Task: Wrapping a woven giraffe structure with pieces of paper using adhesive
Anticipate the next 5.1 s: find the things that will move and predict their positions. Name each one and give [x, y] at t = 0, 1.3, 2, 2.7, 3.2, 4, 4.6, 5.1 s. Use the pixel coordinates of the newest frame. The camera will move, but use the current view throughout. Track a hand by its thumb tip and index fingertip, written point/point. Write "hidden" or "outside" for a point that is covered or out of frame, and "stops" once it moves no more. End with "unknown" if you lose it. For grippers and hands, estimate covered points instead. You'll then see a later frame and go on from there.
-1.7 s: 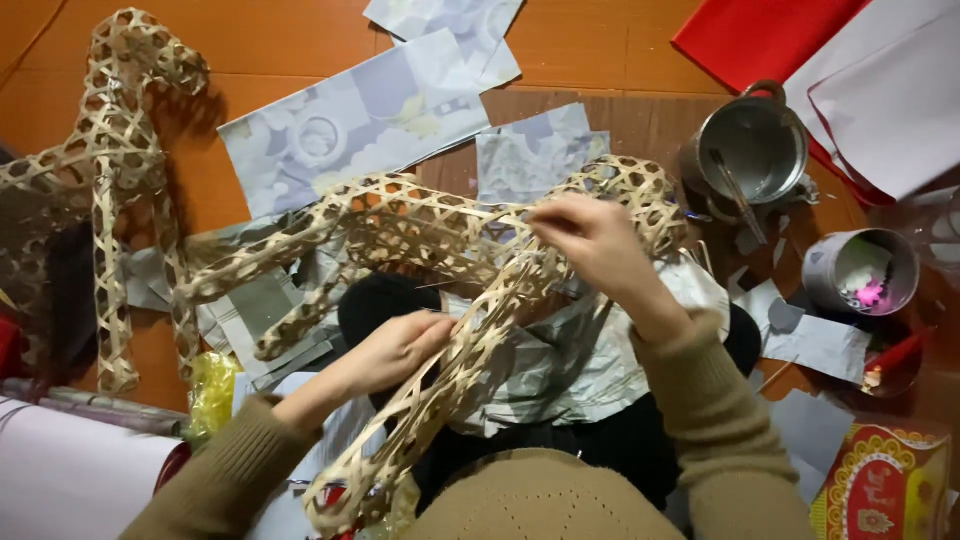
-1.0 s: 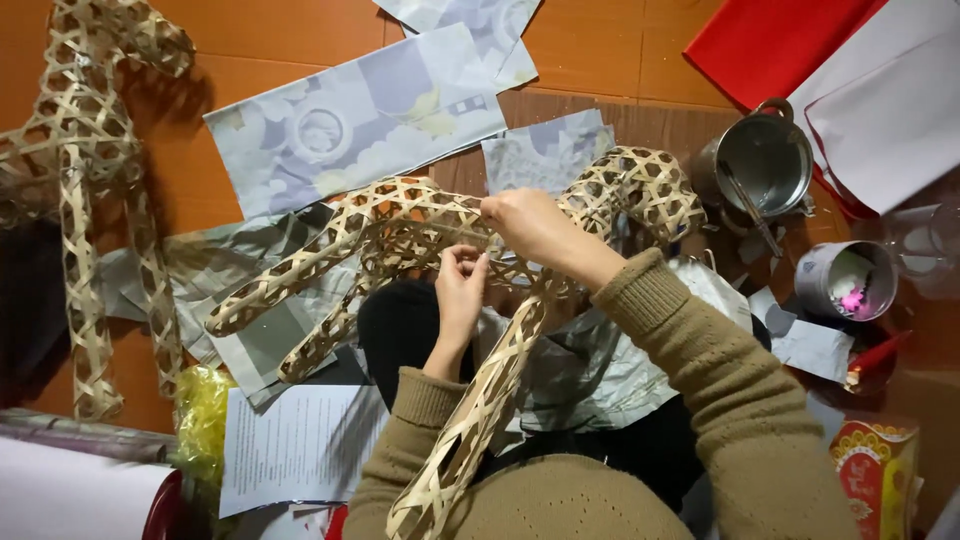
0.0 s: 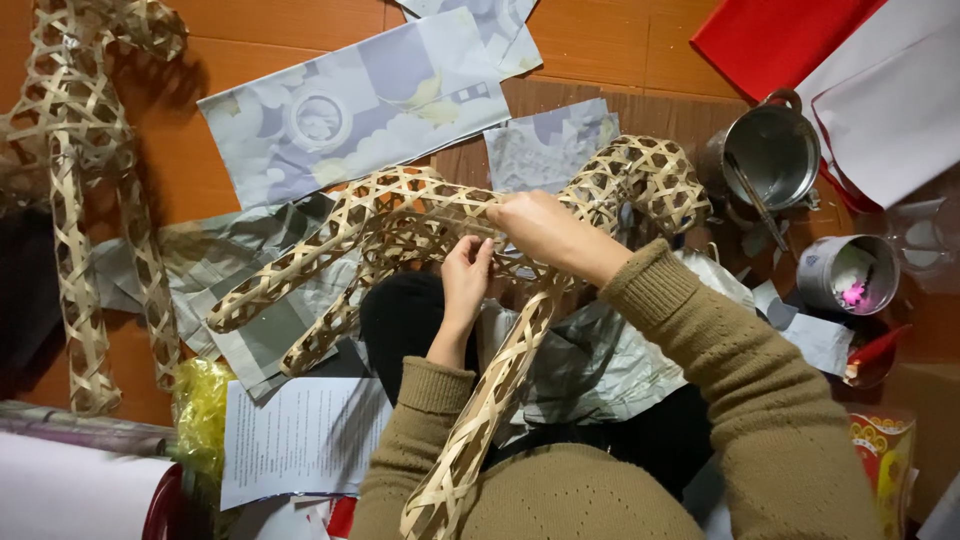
left hand: [490, 241]/[490, 244] [452, 233]/[433, 216] [450, 233]/[433, 213] [470, 239]/[435, 212] [460, 243]/[440, 209] [459, 242]/[445, 207] [461, 240]/[441, 203] [461, 225]/[441, 208]
right hand: [498, 225]/[499, 229] [484, 240]/[480, 236] [487, 238]/[478, 237] [480, 233]/[476, 238] [476, 239]/[477, 242] [476, 237]/[475, 239] [488, 235]/[488, 239] [545, 254]/[544, 255]

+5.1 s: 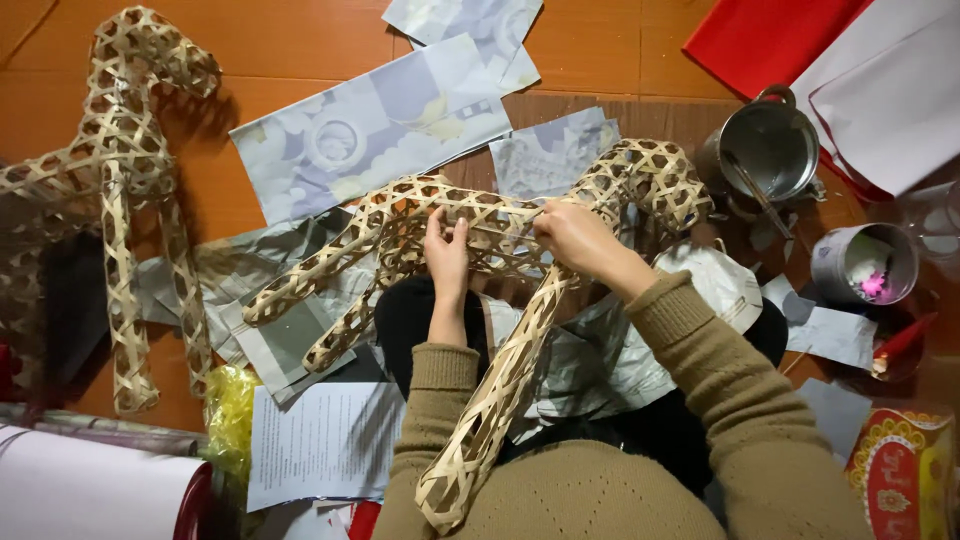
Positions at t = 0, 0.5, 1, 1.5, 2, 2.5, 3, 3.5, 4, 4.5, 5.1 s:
woven bamboo giraffe frame: [487, 233] [488, 234] [482, 230] [478, 233] [511, 216] [474, 189] [430, 164] [483, 131] [457, 132] [456, 134] [427, 144]
thin bamboo tie strip: [790, 364] [790, 364] [790, 364] [790, 364] [790, 364] [790, 364] [790, 364] [790, 364] [783, 366] [776, 367] [583, 231]
left hand: [462, 219]/[444, 206] [456, 217]/[437, 206] [458, 222]/[437, 206] [456, 223]/[437, 207] [450, 221]/[430, 201] [425, 199]/[408, 163] [393, 193]/[378, 165] [450, 209]/[428, 172] [446, 213]/[428, 180] [423, 187]/[406, 174] [405, 171]/[408, 163]
right hand: [543, 242]/[542, 244] [533, 222]/[532, 222] [532, 227]/[527, 231] [521, 223]/[515, 223] [558, 345]/[545, 308] [520, 319]/[511, 287] [483, 225]/[473, 180] [513, 195]/[518, 148] [822, 305]/[814, 301] [769, 373]/[765, 372] [571, 241]/[570, 227]

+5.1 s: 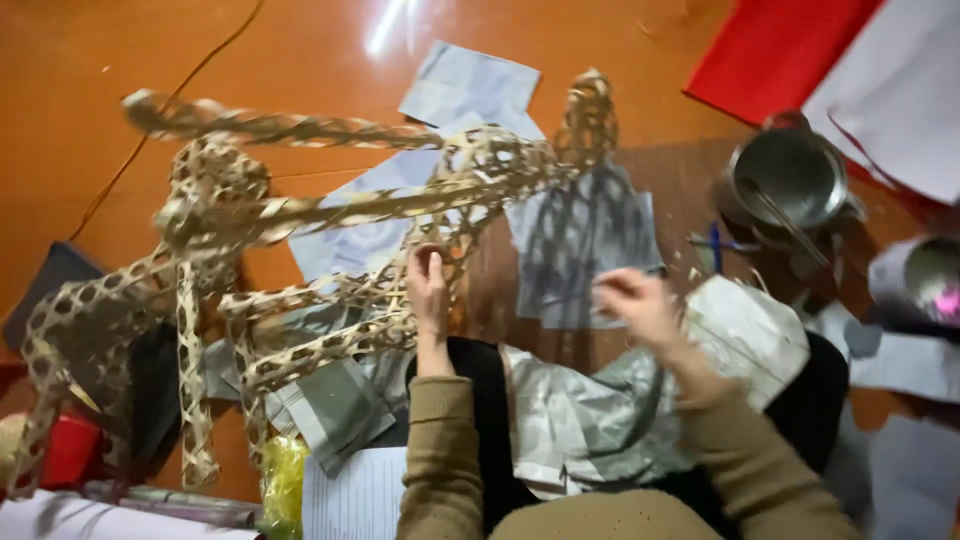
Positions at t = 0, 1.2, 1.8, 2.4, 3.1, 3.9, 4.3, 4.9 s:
woven bamboo giraffe frame: [450, 225] [430, 238] [430, 225] [434, 222] [429, 224] stops
thin bamboo tie strip: [603, 293] [416, 299] [415, 288] [422, 280] [404, 262] [432, 235] [424, 245] [419, 251]
left hand: [432, 252]/[434, 244] [412, 264]/[415, 237] [427, 261]/[419, 236] [435, 258]/[425, 237] [439, 260]/[431, 243] [443, 257]/[440, 235] [446, 259]/[437, 232] [454, 248]/[440, 233]
right hand: [594, 302]/[592, 288] [437, 302]/[436, 299] [425, 295]/[428, 289] [447, 292]/[435, 286] [447, 249]/[450, 247] [473, 217]/[476, 215] [464, 222]/[470, 221] [454, 232]/[455, 233]

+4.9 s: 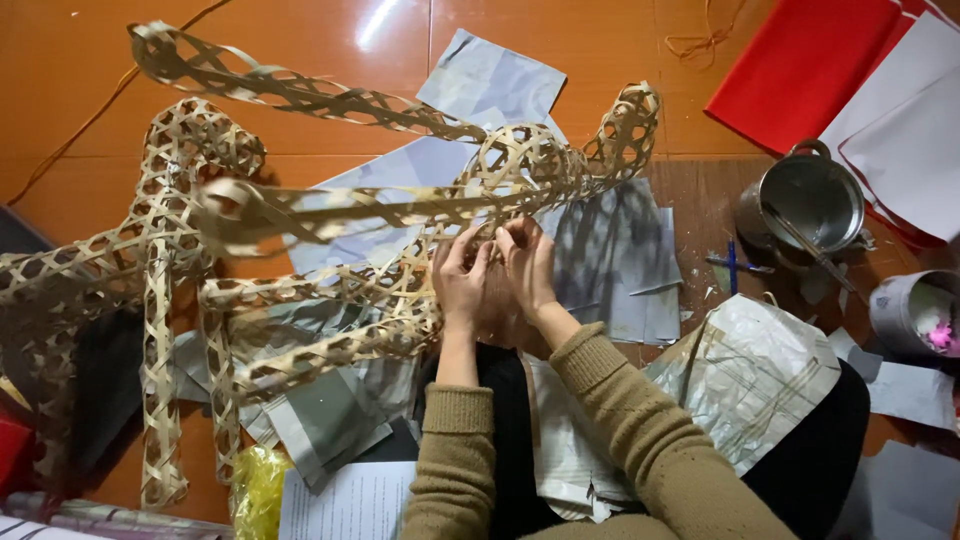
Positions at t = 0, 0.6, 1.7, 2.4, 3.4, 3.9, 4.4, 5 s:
left hand: [493, 245]/[480, 227] [485, 248]/[481, 238] [484, 236]/[477, 239] [491, 243]/[483, 245] [489, 243]/[480, 245] [492, 235]/[482, 237] [448, 237]/[437, 229] [481, 256]/[447, 238]
right hand: [496, 227]/[497, 229] [496, 230]/[494, 228] [494, 224]/[492, 222] [497, 227]/[495, 226] [500, 224]/[499, 226] [494, 228]/[492, 229] [500, 227]/[497, 227] [488, 238]/[476, 227]

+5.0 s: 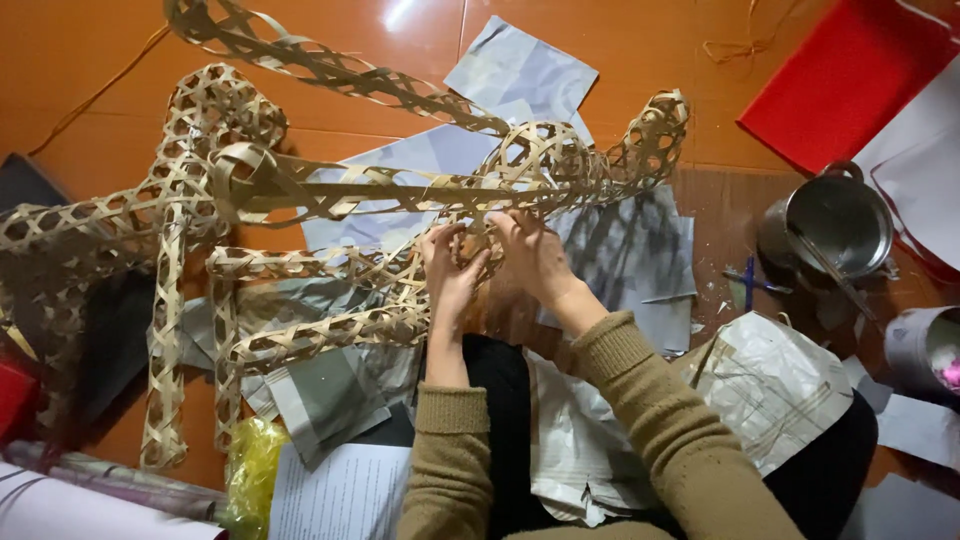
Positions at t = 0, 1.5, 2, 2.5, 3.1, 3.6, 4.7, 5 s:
woven bamboo giraffe frame: [483, 218] [510, 225] [518, 227] [510, 225] [580, 296] [568, 293] [571, 265] [567, 267]
grey-blue patterned paper piece: [627, 266] [627, 266] [627, 266] [655, 252] [810, 361] [653, 295] [631, 294] [625, 294]
left hand: [495, 250]/[463, 228] [524, 256]/[502, 249] [535, 260]/[501, 231] [504, 268]/[499, 270] [585, 310]/[574, 297] [582, 282]/[570, 242] [587, 252]/[579, 256] [584, 249]/[575, 257]
right hand: [504, 233]/[493, 220] [563, 232]/[570, 237] [692, 280]/[706, 291] [715, 261]/[717, 264] [792, 377]/[812, 362] [635, 335]/[605, 330] [799, 207]/[810, 197] [787, 215]/[789, 204]

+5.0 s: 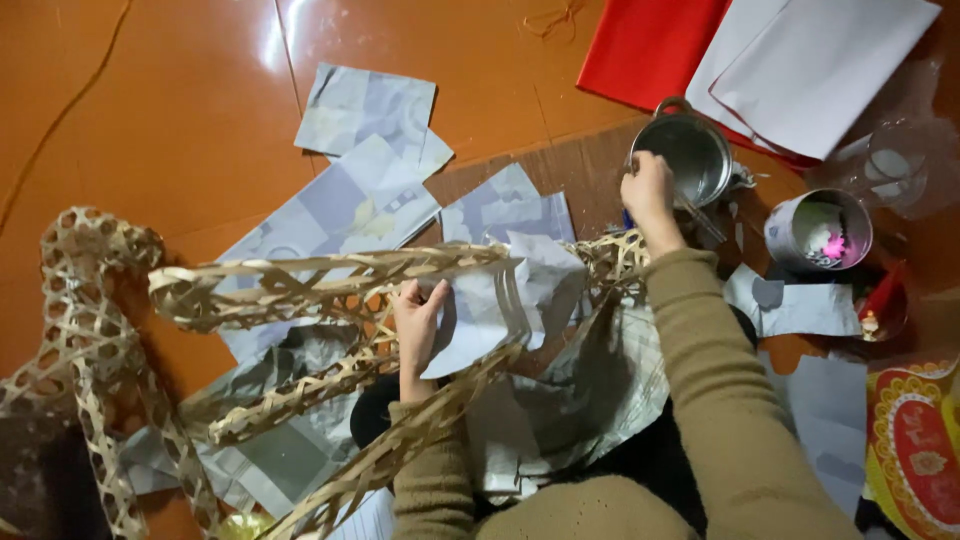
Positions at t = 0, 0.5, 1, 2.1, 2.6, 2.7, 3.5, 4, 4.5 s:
woven bamboo giraffe frame: [435, 305] [438, 321] [441, 324] [471, 319] [467, 305] [461, 305] [455, 286] [458, 305] [486, 328]
grey-blue patterned paper piece: [502, 303] [505, 311] [499, 316] [530, 299] [521, 278] [517, 275] [500, 258] [512, 273] [540, 310]
left hand: [445, 282]/[439, 293] [447, 288]/[443, 291] [447, 286]/[439, 280] [500, 318]/[482, 281] [494, 259]/[500, 243] [490, 252]/[495, 244] [548, 309]/[519, 280] [495, 294]/[492, 293] [562, 293]/[534, 261]
right hand: [631, 173]/[631, 162] [568, 259]/[573, 264] [532, 299]/[523, 299] [516, 326]/[529, 302] [524, 313]/[515, 268] [521, 315]/[517, 266] [498, 236]/[501, 199] [503, 263]/[507, 220] [596, 280]/[591, 258]

